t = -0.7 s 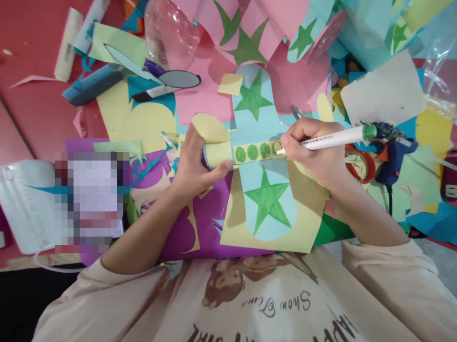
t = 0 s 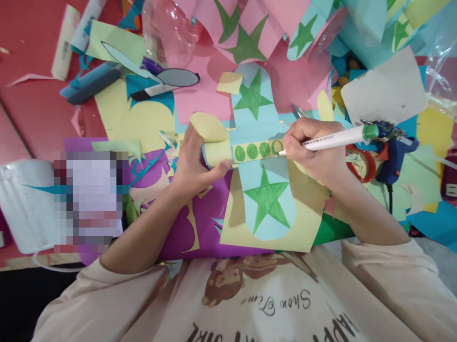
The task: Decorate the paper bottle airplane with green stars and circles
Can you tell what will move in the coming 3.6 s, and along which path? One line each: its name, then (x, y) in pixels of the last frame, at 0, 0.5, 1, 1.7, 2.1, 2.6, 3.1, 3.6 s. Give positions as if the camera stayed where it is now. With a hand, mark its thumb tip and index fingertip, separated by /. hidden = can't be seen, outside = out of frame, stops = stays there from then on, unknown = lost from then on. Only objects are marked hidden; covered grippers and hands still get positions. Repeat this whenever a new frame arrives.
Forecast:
white marker with green end: (330, 141) (330, 140) (330, 139) (333, 136) (333, 137) (334, 136) (335, 133) (335, 132)
right hand: (280, 140)/(305, 154) (278, 135)/(299, 152) (276, 134)/(302, 150) (283, 123)/(307, 146) (281, 125)/(305, 148) (283, 122)/(306, 145) (281, 120)/(309, 144) (280, 119)/(306, 143)

